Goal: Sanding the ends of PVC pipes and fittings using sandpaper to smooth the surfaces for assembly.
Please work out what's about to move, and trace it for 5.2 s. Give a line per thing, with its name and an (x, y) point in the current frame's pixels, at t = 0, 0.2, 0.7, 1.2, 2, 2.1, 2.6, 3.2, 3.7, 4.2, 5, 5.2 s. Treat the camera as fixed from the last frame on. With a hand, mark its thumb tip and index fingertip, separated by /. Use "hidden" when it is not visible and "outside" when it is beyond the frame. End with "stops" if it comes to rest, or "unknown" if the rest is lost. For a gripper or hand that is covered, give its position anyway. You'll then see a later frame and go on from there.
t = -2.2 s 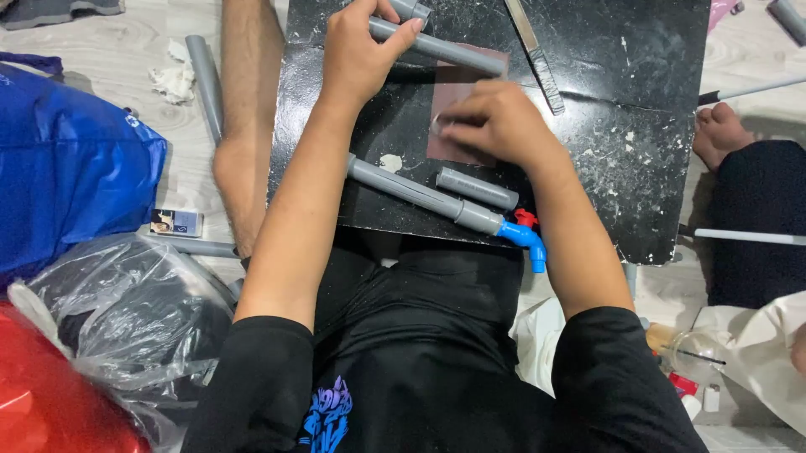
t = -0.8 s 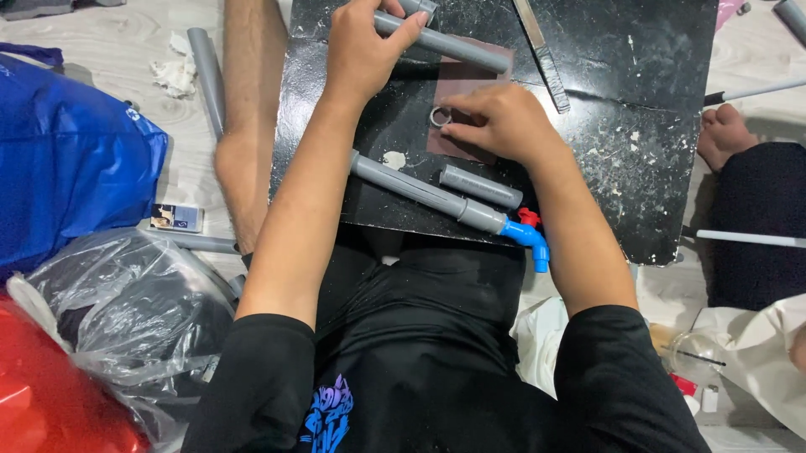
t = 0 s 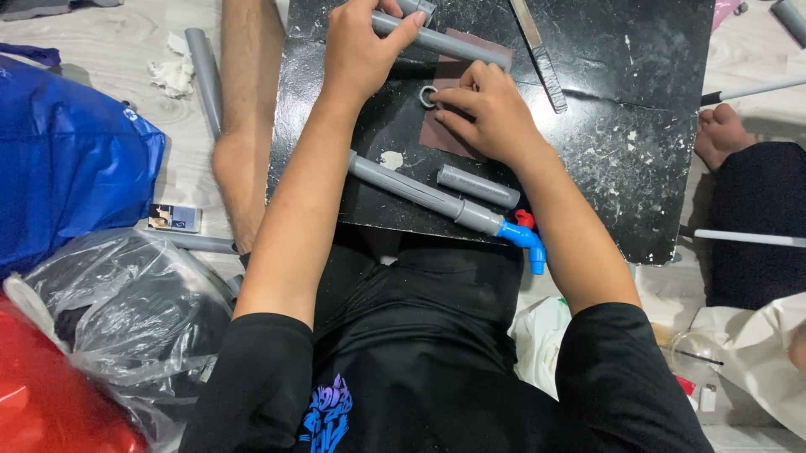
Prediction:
small gray PVC ring: (429, 97) (448, 99) (437, 95) (454, 93) (451, 118) (446, 130) (465, 94) (446, 117) (470, 90) (456, 121) (449, 122) (482, 98)
right hand: (441, 114)/(436, 98) (450, 114)/(454, 104) (442, 107)/(441, 87) (454, 103)/(459, 88) (451, 127)/(453, 104) (448, 141)/(451, 123) (463, 106)/(472, 90) (447, 126)/(448, 107) (466, 98)/(477, 82) (458, 131)/(461, 112) (450, 136)/(452, 111) (479, 109)/(485, 89)

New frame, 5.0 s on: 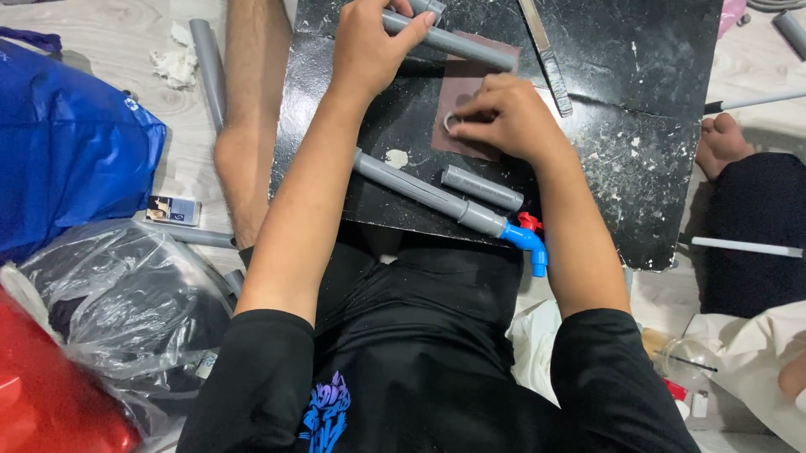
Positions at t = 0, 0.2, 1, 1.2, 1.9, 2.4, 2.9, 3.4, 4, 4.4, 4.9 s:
small gray PVC ring: (453, 122) (487, 99) (487, 113) (499, 88) (480, 102) (486, 113) (487, 114) (491, 116) (498, 92) (491, 100) (472, 104)
right hand: (454, 135)/(457, 111) (484, 110)/(491, 91) (486, 125)/(493, 108) (490, 101)/(503, 87) (478, 111)/(486, 95) (484, 125)/(489, 103) (484, 127)/(492, 107) (493, 128)/(497, 103) (495, 102)/(508, 86) (490, 109)/(496, 89) (471, 116)/(479, 97)

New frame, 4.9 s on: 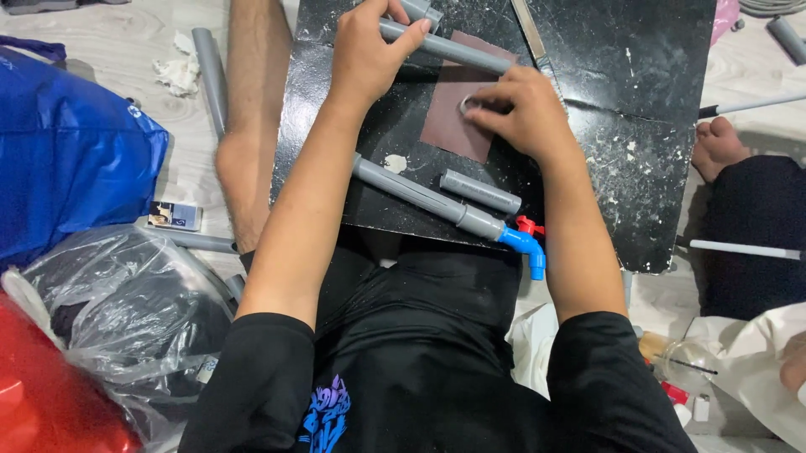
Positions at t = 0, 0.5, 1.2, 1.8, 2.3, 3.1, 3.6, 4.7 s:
small gray PVC ring: (470, 107) (472, 127) (485, 132) (486, 141) (492, 118) (478, 115) (475, 118) (487, 108)
right hand: (469, 118)/(477, 100) (475, 140)/(476, 116) (484, 145)/(494, 127) (485, 152)/(501, 137) (493, 130)/(504, 115) (479, 125)/(485, 109) (479, 129)/(483, 112) (490, 121)/(490, 99)

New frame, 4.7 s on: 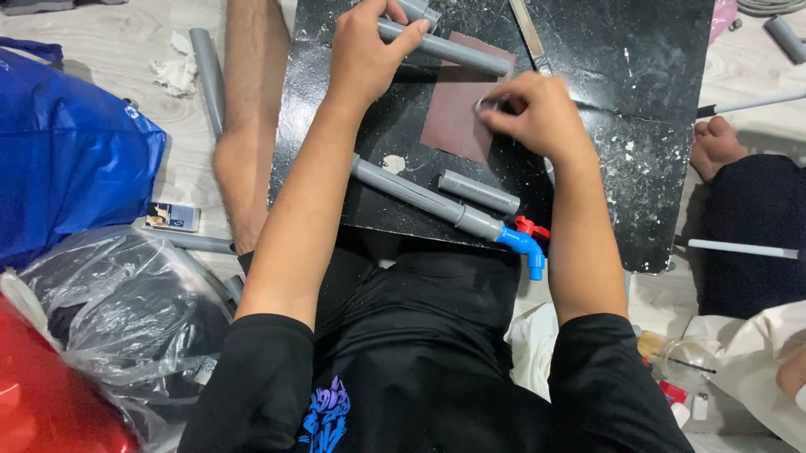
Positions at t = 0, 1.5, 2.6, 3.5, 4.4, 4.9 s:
small gray PVC ring: (486, 108) (471, 108) (489, 88) (484, 107) (434, 122) (472, 110)
right hand: (489, 120)/(489, 99) (474, 121)/(473, 100) (490, 95)/(494, 72) (482, 117)/(483, 92) (441, 137)/(429, 108) (488, 131)/(482, 106)

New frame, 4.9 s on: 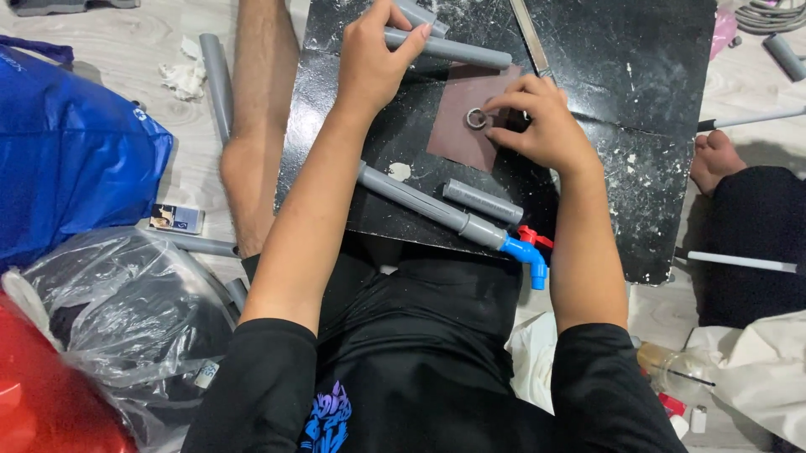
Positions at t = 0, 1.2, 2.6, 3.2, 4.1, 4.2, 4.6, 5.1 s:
long gray PVC pipe: (447, 49) (448, 49) (446, 40) (448, 32) stops
small gray PVC ring: (476, 118) (493, 98) (505, 95) stops
metal blade tool with wrapped handle: (540, 62) (540, 62) (546, 69) (549, 64) (544, 64) (539, 69) (567, 66) (553, 55)
left hand: (427, 31)/(404, 36) (427, 31)/(405, 35) (429, 40)/(406, 19) (428, 51)/(411, 32) (429, 50)/(413, 32) (428, 51)/(412, 32) (425, 40)/(409, 21) (422, 36)/(403, 20)
right hand: (492, 139)/(487, 115) (487, 111)/(492, 71) (555, 93)/(555, 85) (552, 79)/(554, 72) (550, 81)/(552, 74) (544, 87)/(545, 81) (561, 81)/(577, 71) (505, 100)/(519, 76)

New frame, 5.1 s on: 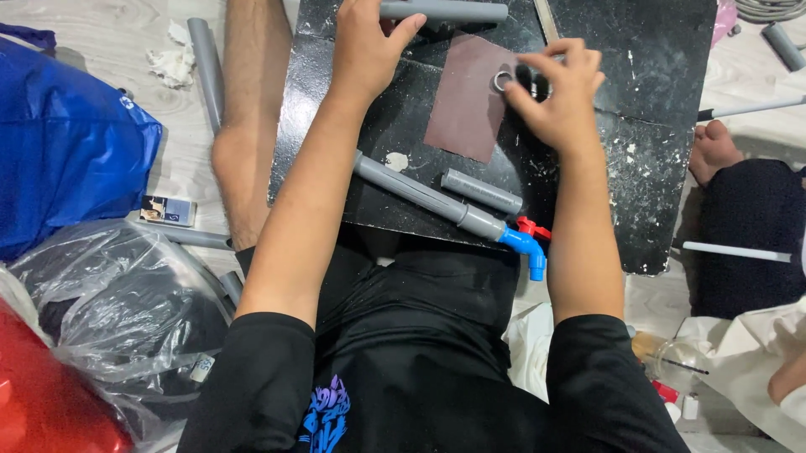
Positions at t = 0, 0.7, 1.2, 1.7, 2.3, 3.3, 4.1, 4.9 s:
long gray PVC pipe: (442, 10) (444, 9) (436, 16) (435, 23) stops
small gray PVC ring: (504, 81) (504, 77) (509, 84) (483, 76) (484, 68) (487, 70) (461, 88) (487, 64)
left hand: (417, 19)/(398, 2) (421, 23)/(399, 8) (405, 0)/(388, 8) (408, 4)/(394, 14) stops
right hand: (503, 86)/(517, 61) (500, 87)/(508, 67) (502, 95)/(513, 77) (479, 91)/(486, 66) (484, 77)/(493, 66) (488, 78)/(496, 67) (466, 98)/(470, 83) (488, 73)/(493, 58)

